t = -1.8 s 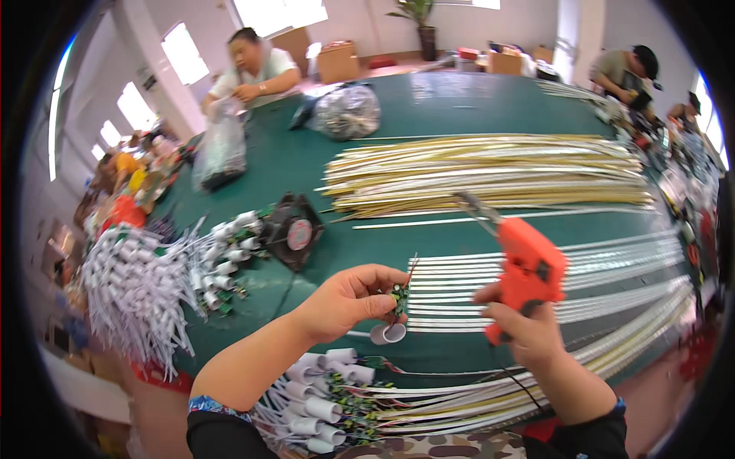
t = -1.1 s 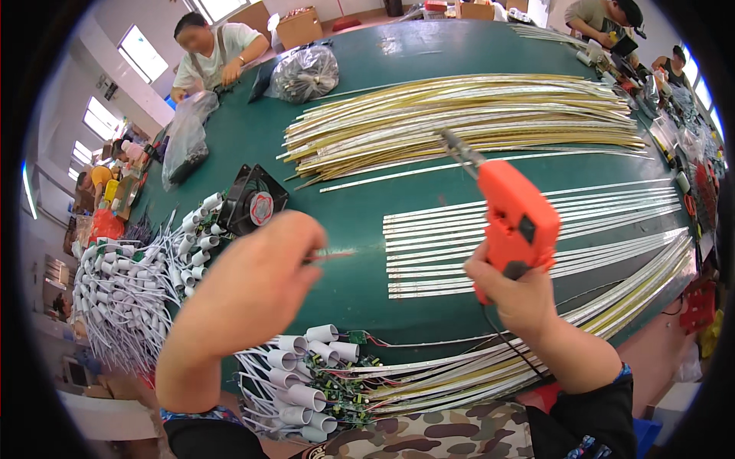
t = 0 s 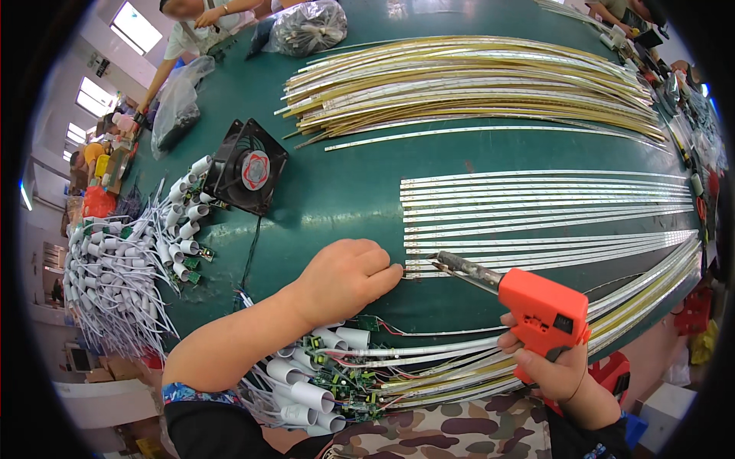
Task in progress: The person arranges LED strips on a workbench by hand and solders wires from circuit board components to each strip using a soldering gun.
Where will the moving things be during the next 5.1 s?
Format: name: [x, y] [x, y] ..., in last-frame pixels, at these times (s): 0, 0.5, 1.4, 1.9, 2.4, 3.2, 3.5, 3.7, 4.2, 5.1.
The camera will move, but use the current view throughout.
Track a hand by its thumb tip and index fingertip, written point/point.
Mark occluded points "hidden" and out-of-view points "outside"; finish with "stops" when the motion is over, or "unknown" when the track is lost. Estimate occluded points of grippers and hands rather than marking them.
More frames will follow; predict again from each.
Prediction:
orange soldering gun: [540, 308] [516, 330] [502, 337] [512, 336] [504, 337] [593, 256] [600, 274] [588, 265] [580, 324] [540, 301]
left hand: [380, 283]/[396, 273] [383, 293]/[397, 281] [385, 294]/[394, 282] [385, 293]/[393, 283] [386, 294]/[394, 284] [379, 291]/[389, 284] [382, 285]/[391, 280] [377, 286]/[384, 282] [378, 292]/[392, 281] [382, 288]/[396, 282]
right hand: [522, 354]/[519, 309] [501, 371]/[498, 343] [493, 369]/[494, 328] [498, 370]/[498, 332] [496, 371]/[495, 331] [653, 399]/[620, 248] [620, 428]/[616, 269] [587, 449]/[600, 285] outside/[609, 296] [530, 349]/[527, 288]

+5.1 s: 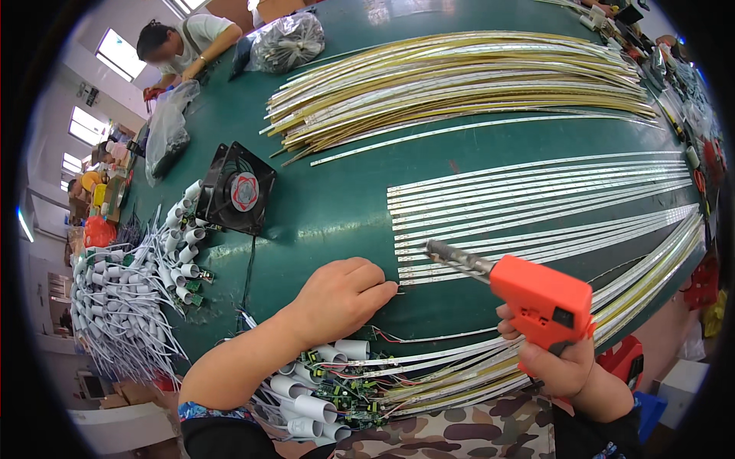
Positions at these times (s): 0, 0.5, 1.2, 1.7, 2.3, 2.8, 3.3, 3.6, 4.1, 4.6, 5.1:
orange soldering gun: [537, 298] [509, 324] [500, 330] [509, 330] [516, 328] [518, 326] [515, 326] [516, 326] [508, 331] [502, 335] [518, 329]
right hand: [531, 348]/[523, 286] [502, 365]/[501, 314] [497, 368]/[495, 319] [503, 369]/[500, 319] [509, 374]/[506, 325] [510, 373]/[508, 320] [508, 372]/[509, 319] [509, 372]/[509, 319] [502, 366]/[503, 319] [500, 366]/[498, 318] [512, 372]/[507, 324]

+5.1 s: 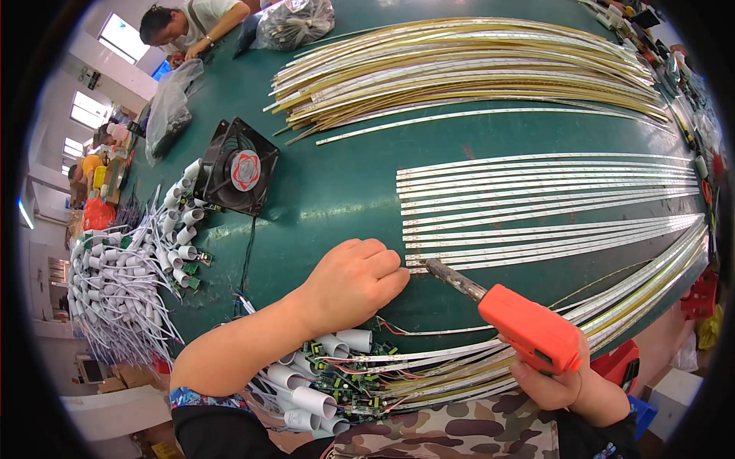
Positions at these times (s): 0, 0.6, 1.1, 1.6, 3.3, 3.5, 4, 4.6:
orange soldering gun: [526, 326] [509, 331] [521, 327] [533, 321] [621, 252] [586, 230] [491, 276] [481, 308]
circuit board with white cap and wires: hidden hidden hidden hidden [217, 279] [320, 287] [441, 321] [431, 326]
right hand: [517, 370]/[516, 320] [503, 363]/[509, 314] [513, 369]/[517, 318] [520, 369]/[523, 317] [615, 293]/[592, 265] [529, 310]/[532, 246] [474, 308]/[557, 208] [486, 292]/[538, 254]

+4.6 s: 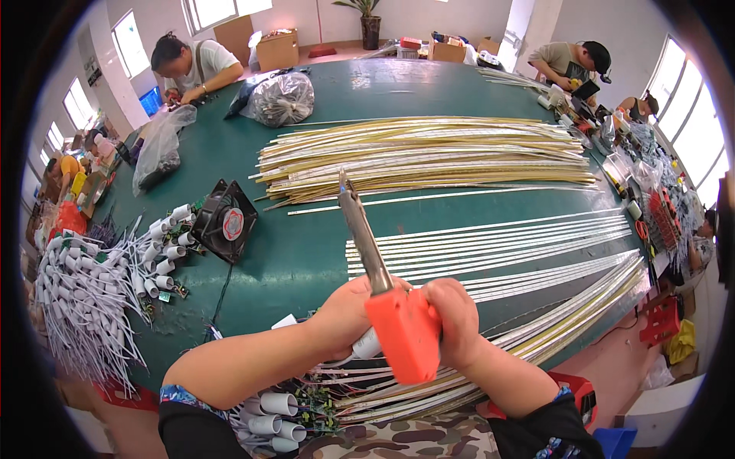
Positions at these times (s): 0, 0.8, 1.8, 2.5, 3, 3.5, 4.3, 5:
orange soldering gun: [401, 325] [496, 240] [480, 302] [457, 329] [432, 347] [429, 348] [443, 346] [447, 342]
circuit board with white cap and wires: [367, 342] [367, 297] [341, 303] hidden hidden hidden hidden hidden
left hand: [400, 282]/[411, 288] [397, 306]/[386, 285] [335, 309]/[338, 302] [332, 316]/[345, 311] stops
right hand: [407, 320]/[430, 282] [462, 275]/[471, 268] [454, 349]/[452, 316] [452, 369]/[444, 332] [433, 377]/[426, 338] [431, 376]/[424, 340] [442, 385]/[435, 345] [445, 382]/[439, 342]

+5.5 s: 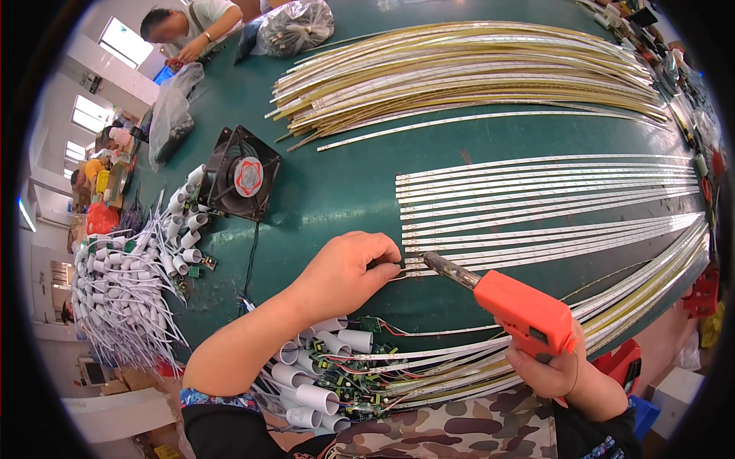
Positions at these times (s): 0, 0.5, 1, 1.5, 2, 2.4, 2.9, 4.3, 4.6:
orange soldering gun: [521, 311] [515, 312] [506, 316] [511, 316] [503, 318] [516, 316] [520, 313] [533, 307] [534, 307]
right hand: [514, 360]/[514, 323] [511, 360]/[510, 316] [505, 356]/[502, 311] [506, 356]/[505, 308] [502, 355]/[500, 311] [511, 359]/[512, 310] [514, 361]/[515, 312] [523, 356]/[527, 318] [523, 357]/[525, 324]

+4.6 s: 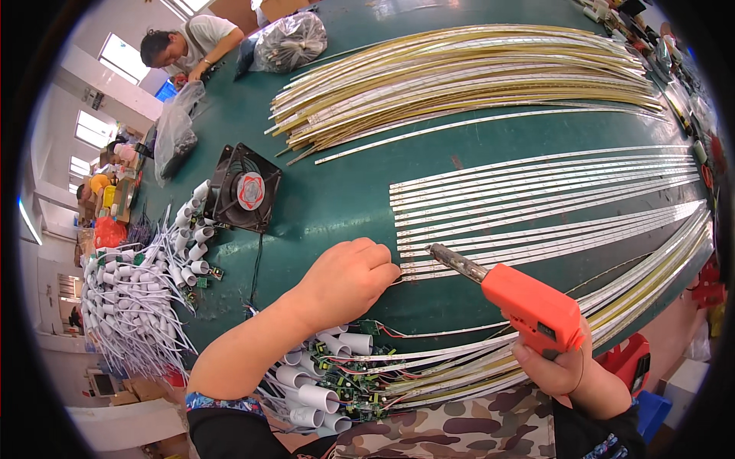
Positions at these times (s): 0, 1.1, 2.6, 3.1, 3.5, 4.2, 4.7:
orange soldering gun: [528, 306] [500, 317] [504, 318] [517, 309] [525, 305] [578, 274] [575, 270]
left hand: [384, 284]/[394, 276] [388, 283]/[398, 277] [387, 286]/[395, 276] [388, 286]/[398, 274] [388, 287]/[398, 278] [310, 278]/[313, 264] [216, 281]/[223, 263]
right hand: [519, 356]/[520, 323] [502, 351]/[499, 309] [505, 357]/[505, 309] [513, 355]/[514, 306] [519, 355]/[523, 311] [561, 323]/[571, 265] [556, 321]/[565, 262]

